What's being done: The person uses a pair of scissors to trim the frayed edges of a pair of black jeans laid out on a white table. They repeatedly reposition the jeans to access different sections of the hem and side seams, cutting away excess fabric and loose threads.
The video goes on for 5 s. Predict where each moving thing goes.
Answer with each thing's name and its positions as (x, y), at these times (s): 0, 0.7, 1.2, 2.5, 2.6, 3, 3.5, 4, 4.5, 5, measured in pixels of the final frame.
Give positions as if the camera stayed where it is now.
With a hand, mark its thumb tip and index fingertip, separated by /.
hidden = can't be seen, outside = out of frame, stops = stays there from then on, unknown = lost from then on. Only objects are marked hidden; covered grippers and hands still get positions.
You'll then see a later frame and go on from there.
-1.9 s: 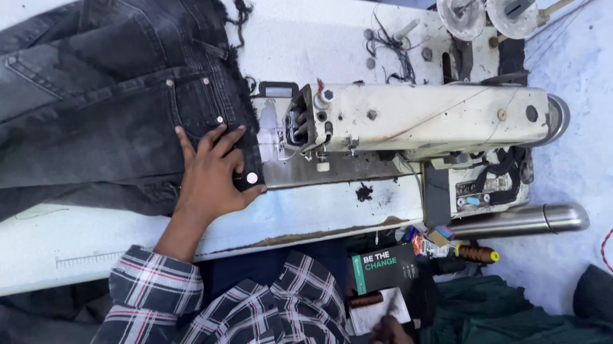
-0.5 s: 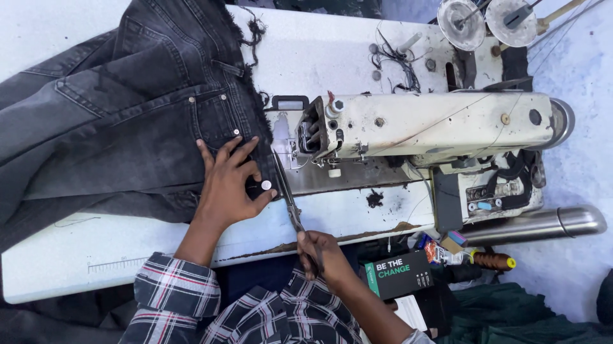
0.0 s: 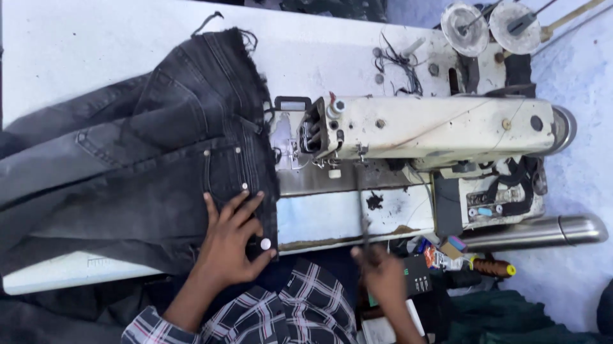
black jeans: (144, 172) (131, 201) (128, 249) (142, 232) (139, 228) (147, 229) (141, 223) (155, 224) (155, 224) (154, 232)
metal tailor's scissors: (365, 234) (377, 194) (377, 194) (372, 187) (374, 188) (320, 270) (305, 242) (313, 253) (323, 276) (312, 258)
left hand: (272, 253)/(253, 240) (158, 173)/(93, 139) (237, 207)/(232, 180) (249, 201)/(227, 169) (249, 200)/(231, 165) (247, 200)/(239, 168) (243, 196)/(238, 176) (277, 261)/(282, 233) (280, 265)/(285, 241) (279, 268)/(285, 244)
right hand: (356, 252)/(362, 257) (263, 258)/(261, 254) (289, 253)/(301, 249) (370, 217)/(381, 197) (371, 221)/(383, 202) (317, 281)/(327, 287) (307, 274)/(329, 282) (321, 273)/(329, 286) (331, 305)/(332, 308) (317, 282)/(320, 289)

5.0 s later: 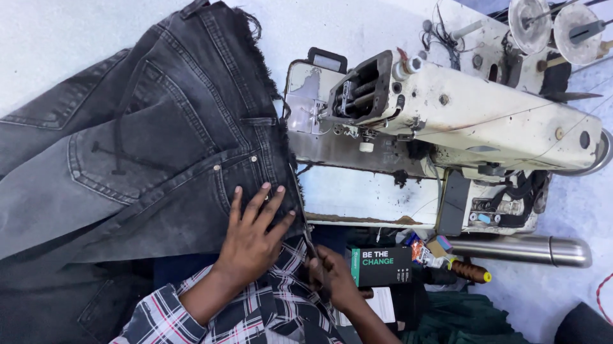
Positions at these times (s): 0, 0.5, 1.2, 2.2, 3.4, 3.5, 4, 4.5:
metal tailor's scissors: (307, 234) (306, 235) (306, 239) (322, 238) (327, 261) (325, 257) (312, 231) (303, 221)
left hand: (278, 237)/(292, 213) (273, 241)/(280, 226) (275, 245)/(277, 229) (271, 225)/(255, 208) (272, 237)/(288, 202) (274, 237)/(287, 202) (274, 240)/(289, 211) (271, 243)/(291, 218)
right hand: (309, 259)/(308, 267) (305, 259)/(309, 269) (302, 263)/(305, 273) (326, 262)/(315, 270) (337, 288)/(332, 296) (331, 288)/(328, 293) (312, 259)/(319, 270) (305, 246)/(306, 257)

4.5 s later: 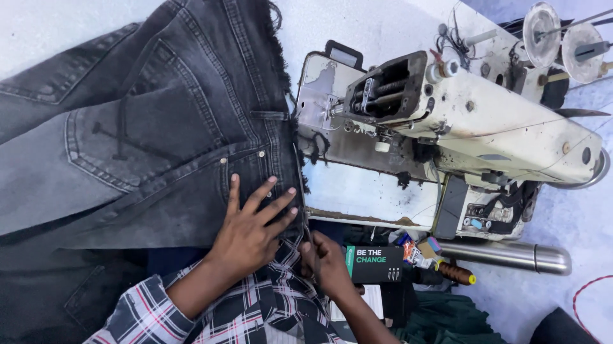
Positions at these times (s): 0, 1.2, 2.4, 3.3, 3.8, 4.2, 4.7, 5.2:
black jeans: (148, 143) (151, 153) (153, 158) (150, 160) (148, 157) stops
metal tailor's scissors: (305, 218) (307, 226) (307, 223) (307, 215) (304, 207) stops
left hand: (272, 238)/(294, 214) (277, 147)/(278, 121) (274, 152)/(272, 135) (270, 155)/(272, 138) stops
right hand: (303, 243)/(302, 254) (308, 249)/(308, 261) (302, 248)/(308, 261) (306, 243)/(308, 257) (298, 231)/(302, 246) (303, 222)/(302, 239) (296, 223)/(300, 241) (295, 221)/(297, 240)

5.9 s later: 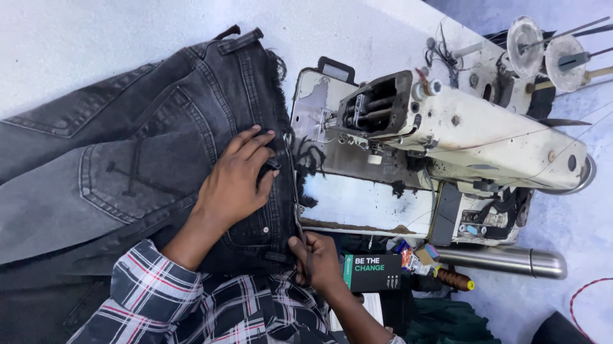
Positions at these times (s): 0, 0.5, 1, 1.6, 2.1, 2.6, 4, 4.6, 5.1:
black jeans: (148, 174) (149, 176) (149, 172) (149, 171) (148, 171) (141, 160) stops
metal tailor's scissors: (298, 220) (300, 222) (296, 222) (296, 219) (297, 211) (306, 245) (300, 238) (297, 243) (295, 247)
left hand: (270, 174)/(269, 157) (273, 175)/(269, 158) (275, 175)/(277, 156) (276, 175)/(278, 156) (275, 176)/(277, 156) (270, 163)/(263, 145) stops
right hand: (292, 237)/(296, 255) (300, 241)/(301, 262) (292, 246)/(296, 264) (290, 241)/(294, 257) (290, 235)/(298, 253) (312, 277)/(311, 289) (288, 270)/(306, 275) (289, 278)/(297, 270) (284, 276)/(293, 285)

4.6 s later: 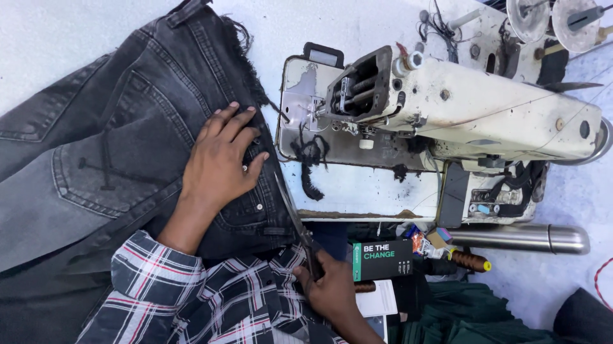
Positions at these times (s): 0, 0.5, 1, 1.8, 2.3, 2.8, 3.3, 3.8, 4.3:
metal tailor's scissors: (302, 232) (301, 236) (312, 228) (318, 231) (306, 249) (299, 235) (299, 237) (296, 217) (302, 210)
left hand: (262, 156)/(255, 133) (263, 156)/(255, 133) (263, 168)/(257, 155) (268, 244)/(293, 209) (272, 242)/(285, 217) (272, 243)/(285, 218) (273, 245)/(286, 221) (273, 252)/(287, 229) (266, 162)/(254, 121)
right hand: (295, 268)/(304, 258) (291, 266)/(302, 273) (314, 256)/(310, 271) (318, 262)/(318, 272) (314, 277)/(311, 285) (300, 261)/(301, 274) (298, 265)/(302, 279) (293, 240)/(295, 252) (310, 230)/(308, 248)

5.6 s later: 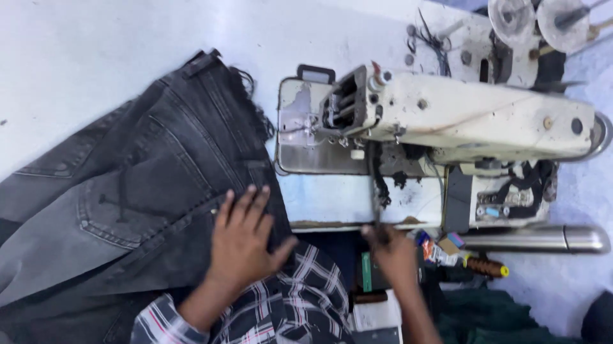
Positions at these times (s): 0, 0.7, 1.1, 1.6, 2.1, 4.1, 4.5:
black jeans: (144, 196) (122, 196) (122, 212) (152, 256) (114, 285) (162, 201) (183, 169)
metal tailor's scissors: (376, 215) (399, 177) stops
left hand: (287, 234)/(272, 213) (192, 209)/(189, 212) (262, 265)/(258, 249) (169, 161)/(203, 131) (225, 217)/(246, 206) (182, 89)/(178, 9) (280, 169)/(268, 113)
right hand: (365, 230)/(377, 236) (340, 215)/(352, 200) (251, 191)/(248, 182) (246, 312)/(264, 298) outside (254, 261)/(245, 245) (297, 206)/(314, 202)

